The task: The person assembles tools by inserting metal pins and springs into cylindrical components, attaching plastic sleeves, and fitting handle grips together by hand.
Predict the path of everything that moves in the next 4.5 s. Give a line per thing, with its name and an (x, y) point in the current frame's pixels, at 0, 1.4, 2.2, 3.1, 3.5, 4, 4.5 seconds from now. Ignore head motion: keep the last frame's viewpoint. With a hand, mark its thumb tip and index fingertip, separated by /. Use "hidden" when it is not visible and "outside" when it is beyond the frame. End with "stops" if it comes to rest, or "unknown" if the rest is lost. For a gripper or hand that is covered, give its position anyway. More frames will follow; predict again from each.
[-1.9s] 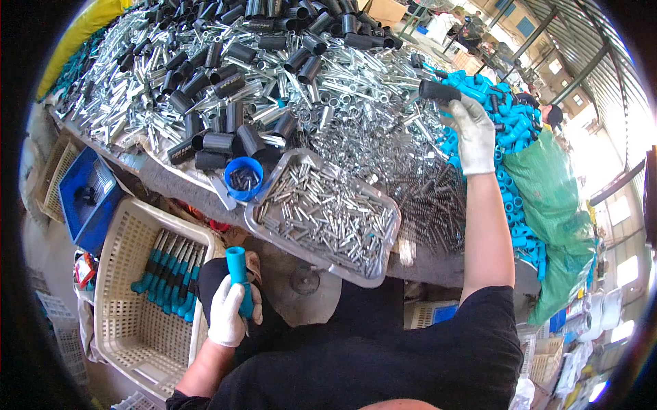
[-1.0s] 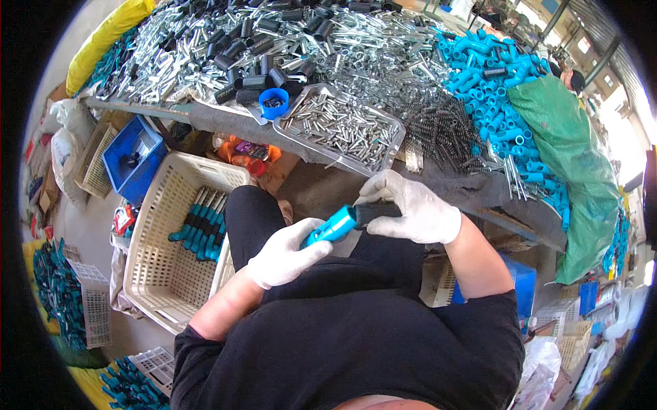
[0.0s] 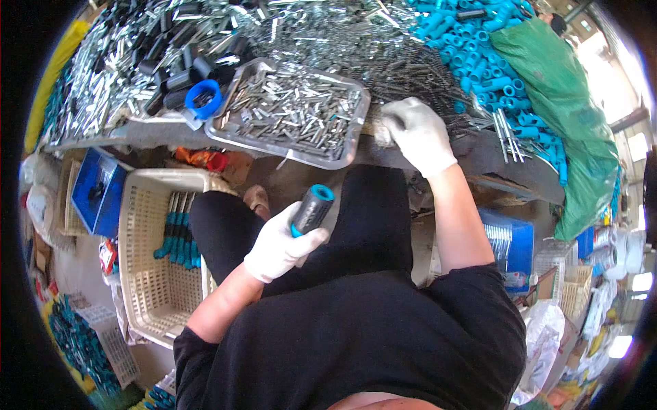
teal tube with metal barrel: (302, 223) (289, 207) (236, 167) (286, 247) (286, 252) (285, 250) (288, 241)
black plastic sleeve: (312, 211) (293, 202) (237, 166) (308, 229) (308, 235) (301, 230) (302, 219)
teal pistol-grip handle: hidden hidden outside (314, 143) (363, 205) (360, 202) (295, 141)
dark coil spring: hidden (302, 184) (238, 150) hidden hidden hidden hidden
left hand: (328, 234)/(317, 223) (316, 221)/(308, 199) (256, 187)/(252, 175) (318, 259)/(311, 243) (311, 261)/(301, 236) (314, 256)/(303, 234) (315, 247)/(305, 227)
right hand: (383, 124)/(382, 114) (389, 66)/(382, 55) outside (346, 194)/(312, 124) (391, 216)/(376, 172) (355, 197)/(322, 154) (305, 163)/(304, 89)

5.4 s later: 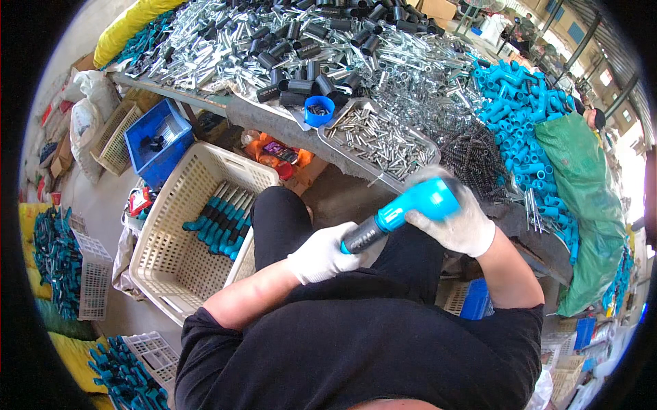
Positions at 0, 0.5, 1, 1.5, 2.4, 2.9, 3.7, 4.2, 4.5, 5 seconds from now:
teal tube with metal barrel: (345, 247) (334, 240) (349, 268) (325, 241) (334, 200) (339, 173) (340, 161) (368, 170) stops
black plastic sleeve: (363, 236) (349, 230) (366, 262) (338, 233) (350, 261) (389, 198) (339, 208) (360, 220) stops
teal pistol-grip handle: (423, 202) (410, 197) (435, 233) (397, 232) (396, 256) (431, 219) (345, 251) (355, 253) (355, 261) (354, 259)
left hand: (368, 257)/(363, 245) (357, 252)/(355, 236) (356, 267)/(357, 252) (346, 253)/(346, 238) (348, 278)/(350, 265) (325, 183)/(321, 168) (325, 172)/(355, 191) (367, 194)/(375, 206) (371, 202)/(377, 210) (368, 202)/(376, 212)
right hand: (413, 214)/(416, 180) (453, 194)/(435, 174) (430, 202)/(404, 186) (445, 222)/(413, 199) (410, 246)/(413, 240) (412, 232)/(420, 219) (424, 207)/(424, 199) (469, 193)/(471, 188) (475, 191)/(475, 186) (472, 178)/(473, 172)

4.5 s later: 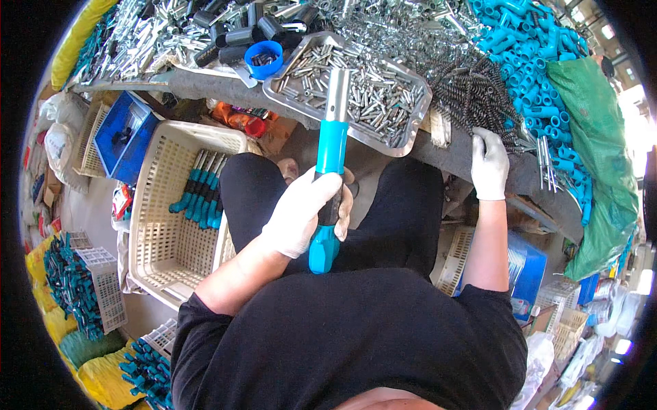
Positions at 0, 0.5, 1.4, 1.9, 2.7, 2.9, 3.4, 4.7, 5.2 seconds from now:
teal tube with metal barrel: (334, 133) (331, 133) (258, 121) (201, 151) (180, 163) (181, 155) (235, 132) (190, 163) (193, 157)
black plastic sleeve: (328, 203) (328, 200) (277, 179) (226, 189) (207, 198) (204, 200) (264, 199) (222, 207) (218, 194)
teal pistol-grip handle: (323, 250) (324, 246) (287, 225) (248, 229) (234, 237) (224, 246) (283, 249) (254, 247) (246, 228)
flat metal blade: (245, 76) (245, 76) (245, 76) (233, 67) (210, 50) (271, 125) (268, 179) (209, 84) hidden
left hand: (335, 174)/(349, 178) (333, 172)/(348, 180) (264, 151)/(292, 157) (219, 170)/(236, 168) (211, 191)/(217, 176) (212, 196)/(219, 177) (279, 210)/(266, 167) (222, 187)/(229, 185) (218, 175)/(223, 177)
right hand: (478, 137)/(478, 130) (475, 123)/(476, 116) (315, 86)/(312, 80) (236, 74)/(247, 75) (227, 63)/(229, 50) (267, 119)/(268, 110) (287, 191)/(288, 176) (228, 92)/(230, 80) (225, 69)/(227, 70)

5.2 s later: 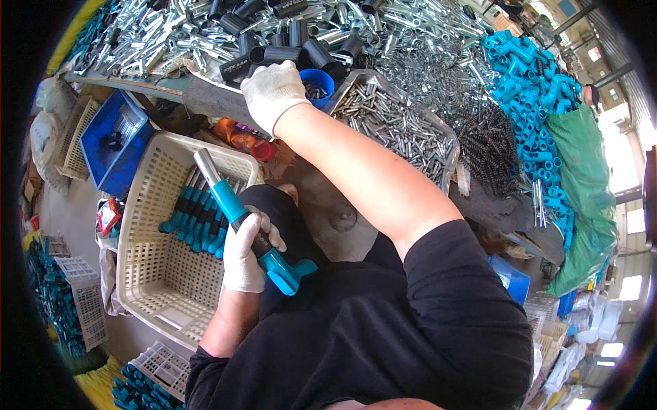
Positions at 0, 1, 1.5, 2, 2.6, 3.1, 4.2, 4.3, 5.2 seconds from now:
teal tube with metal barrel: (222, 191) (235, 190) (242, 184) (171, 193) (252, 244) (327, 262) (337, 279) stops
black plastic sleeve: (253, 236) (270, 233) (273, 230) (211, 240) (249, 297) hidden hidden hidden hidden
teal pistol-grip handle: (286, 274) (295, 270) (297, 269) (252, 277) (243, 322) (247, 301) (234, 299) stops
metal insert with spring: hidden hidden hidden hidden (446, 107) (442, 193) (382, 261) stops
left hand: (255, 215)/(256, 216) (258, 206)/(272, 208) (246, 204)/(279, 201) (158, 206)/(201, 181) (261, 250)/(266, 246) (339, 272)/(336, 260) (349, 288)/(337, 271) stops
right hand: (256, 90)/(255, 90) (448, 110)/(440, 103) (450, 113)/(440, 102) (448, 110)/(441, 100) (453, 111)/(449, 99) (428, 194)/(430, 179) (377, 269)/(372, 256) (377, 262)/(373, 251) (375, 268)/(370, 255)

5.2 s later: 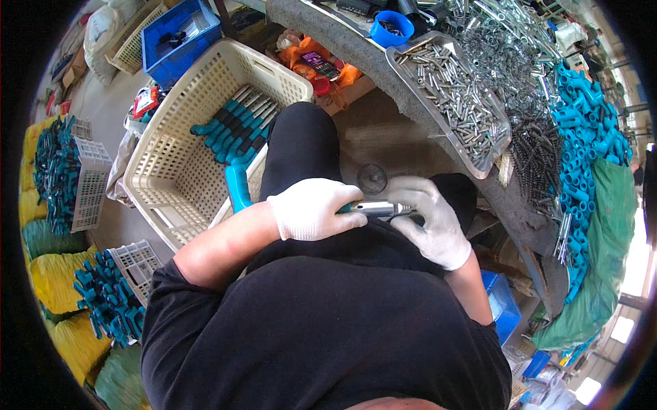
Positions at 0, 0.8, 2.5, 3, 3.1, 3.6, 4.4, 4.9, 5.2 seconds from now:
teal tube with metal barrel: (354, 209) (351, 210) (393, 169) hidden hidden hidden hidden hidden hidden
teal pistol-grip handle: (238, 189) (241, 190) (425, 187) hidden hidden hidden hidden hidden hidden
left hand: (361, 225)/(355, 206) (360, 225)/(353, 207) (377, 135)/(379, 143) (421, 194)/(429, 166) (419, 208)/(422, 191) (423, 212)/(427, 203) (397, 205)/(404, 194) (408, 181)/(415, 170) (410, 174)/(416, 162)
right hand: (396, 213)/(395, 198) (395, 214)/(392, 201) (418, 192)/(424, 181) (406, 177)/(401, 166) (411, 164)/(405, 153) (472, 95)/(469, 82) (486, 110)/(486, 97) (468, 112)/(468, 99) (460, 113)/(459, 99)

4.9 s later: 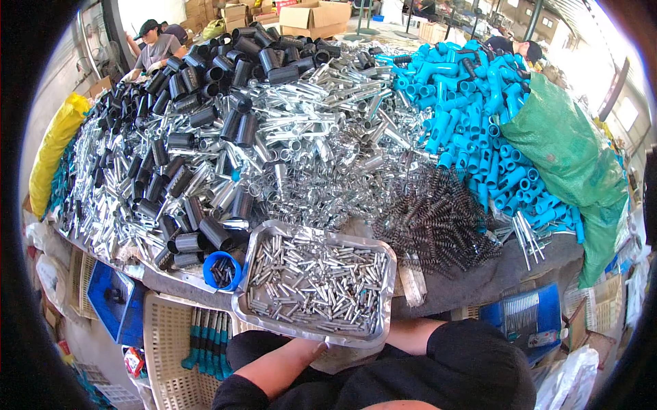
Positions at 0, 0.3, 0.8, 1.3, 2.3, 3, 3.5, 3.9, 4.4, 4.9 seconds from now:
teal tube with metal barrel: hidden hidden hidden (341, 333) (391, 408) (508, 299) (410, 388) (338, 374) (340, 329) (331, 324)
black plastic sleeve: hidden hidden hidden (350, 337) (424, 396) (505, 328) (441, 384) (375, 372) (353, 327) (338, 323)
teal pistol-grip handle: hidden hidden hidden (362, 338) (461, 379) (465, 392) (467, 401) (419, 375) (374, 318) (350, 321)
left hand: (355, 327)/(357, 307) (349, 325)/(351, 304) (363, 334)/(361, 310) (339, 344)/(334, 325) outside/(345, 407) (337, 392)/(338, 389) (365, 406)/(368, 397) (316, 354)/(313, 352) (311, 332)/(306, 328) (339, 332)/(330, 320)
right hand: (356, 226)/(349, 209) (350, 235)/(342, 217) (331, 243)/(324, 226) (359, 339)/(346, 322) (422, 405)/(416, 388) (504, 323)/(517, 314) (433, 401)/(432, 377) (421, 392)/(404, 367) (375, 326)/(374, 315) (344, 319)/(331, 300)

